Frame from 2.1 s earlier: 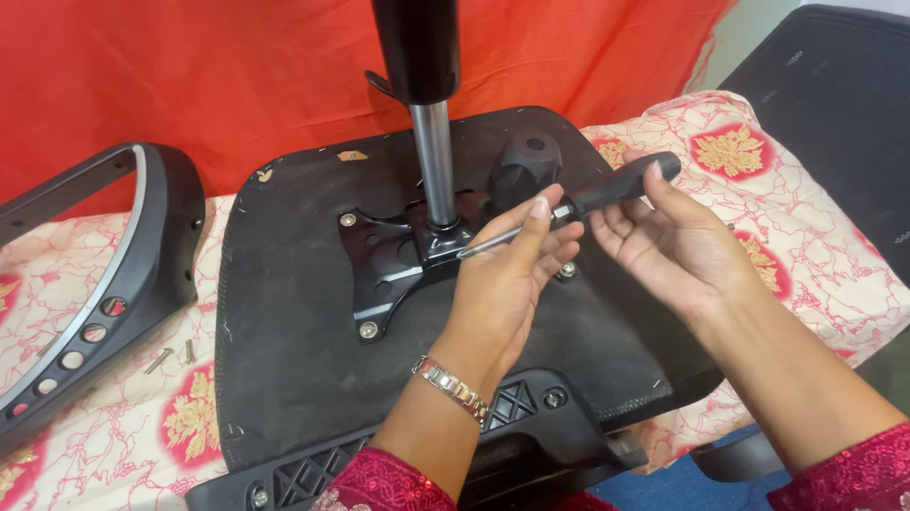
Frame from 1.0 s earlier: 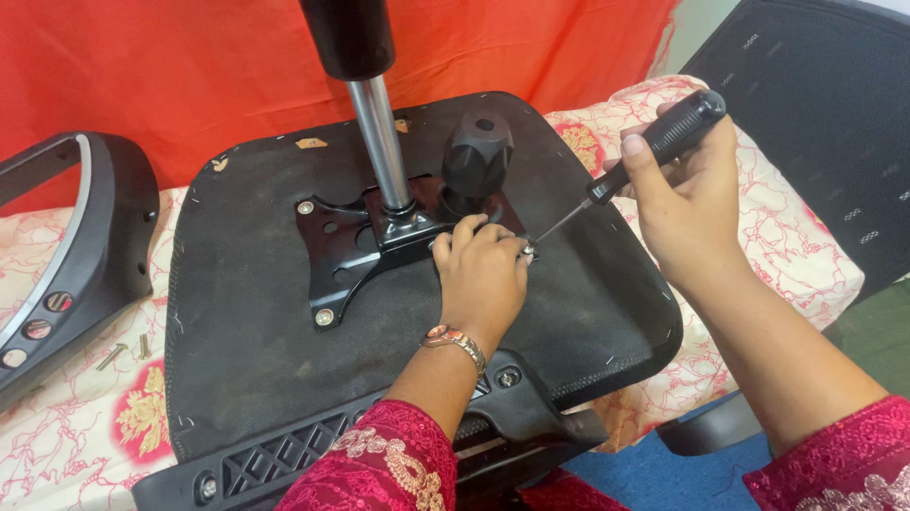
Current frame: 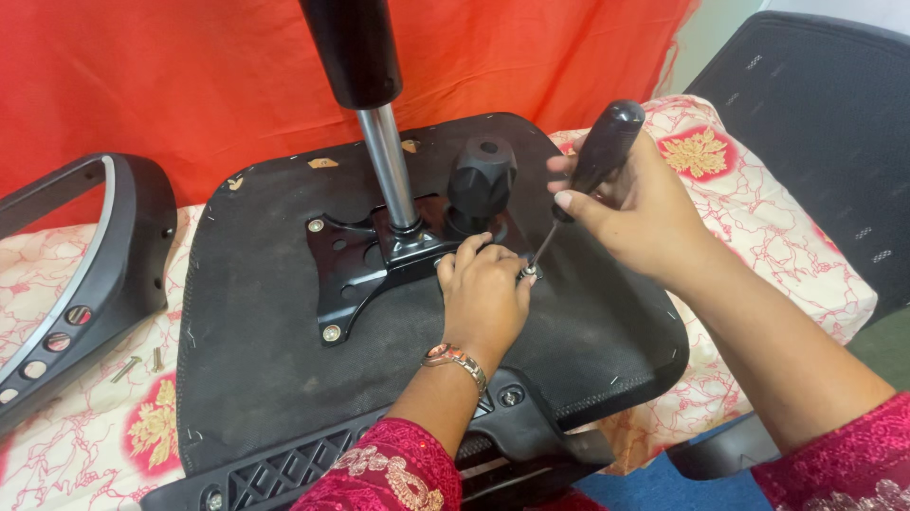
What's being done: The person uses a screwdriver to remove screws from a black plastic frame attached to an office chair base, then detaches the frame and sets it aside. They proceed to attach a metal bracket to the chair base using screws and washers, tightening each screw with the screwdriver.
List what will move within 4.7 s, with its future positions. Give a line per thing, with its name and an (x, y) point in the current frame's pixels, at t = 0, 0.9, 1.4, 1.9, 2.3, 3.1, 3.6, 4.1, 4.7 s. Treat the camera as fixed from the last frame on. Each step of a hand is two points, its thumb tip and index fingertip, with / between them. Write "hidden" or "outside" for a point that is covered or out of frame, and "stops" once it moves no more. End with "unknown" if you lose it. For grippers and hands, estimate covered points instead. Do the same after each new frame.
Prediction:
black-handled screwdriver: (583, 183) (569, 181) (552, 170) (529, 142) (531, 140) (549, 176) (541, 171) stops
left hand: (530, 280)/(524, 270) (530, 282)/(520, 270) (566, 172)/(522, 135) (561, 129)/(535, 120) (559, 112)/(555, 96) (544, 146)/(530, 116) (568, 125)/(554, 106) (545, 99)/(550, 90) (498, 179)/(490, 170)
right hand: (555, 197)/(581, 148) (542, 200)/(570, 148) (526, 197)/(548, 155) (533, 211)/(543, 162) (528, 212)/(535, 174) (537, 209)/(549, 165) (525, 210)/(527, 158) (520, 201)/(510, 134) (525, 206)/(544, 152)

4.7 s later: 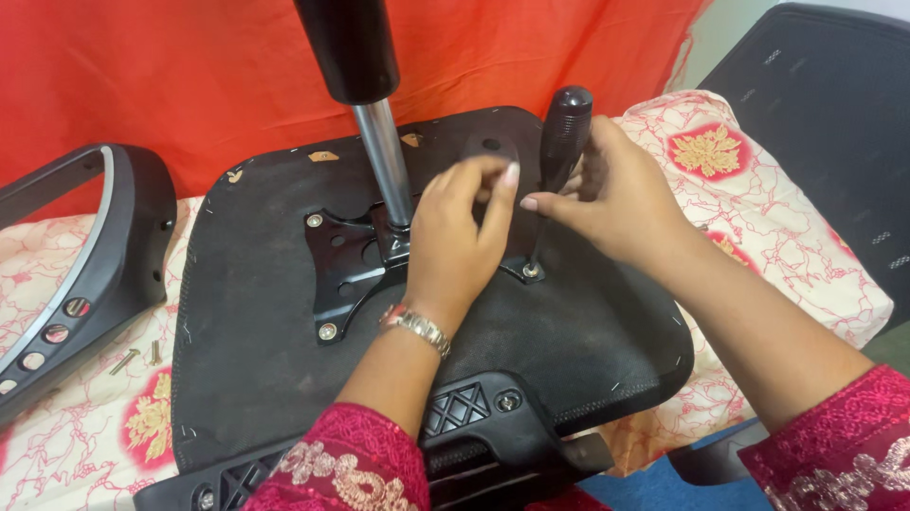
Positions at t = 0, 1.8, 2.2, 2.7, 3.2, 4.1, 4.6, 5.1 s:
black-handled screwdriver: (553, 175) (566, 182) (569, 180) (558, 180) (573, 180) (560, 180) (569, 177) (577, 179)

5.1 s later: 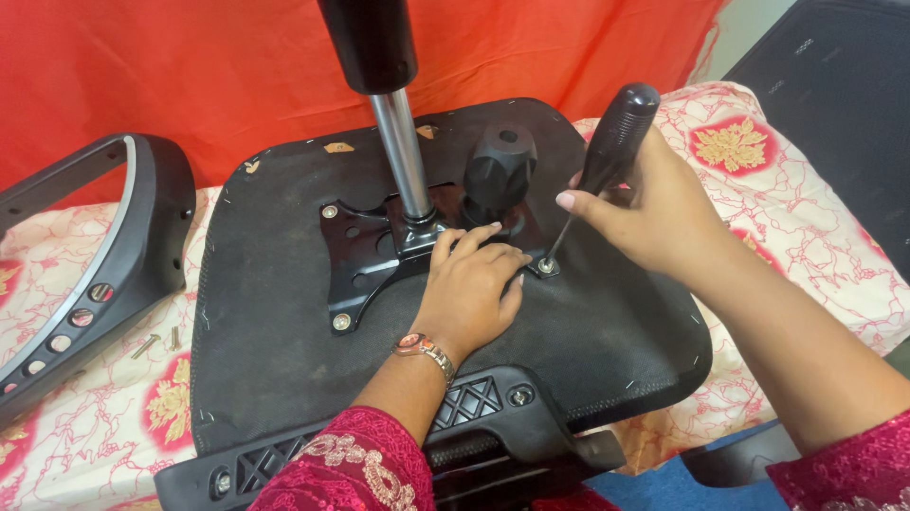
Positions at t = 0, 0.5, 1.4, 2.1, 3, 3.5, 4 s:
black-handled screwdriver: (596, 172) (571, 174) (575, 169) (589, 172) (589, 172) (581, 174) (581, 176)
right hand: (572, 206)/(592, 152) (557, 205)/(556, 157) (560, 198)/(571, 151) (566, 202)/(574, 152) (561, 200)/(575, 146) (555, 197)/(573, 140) (554, 200)/(581, 142)

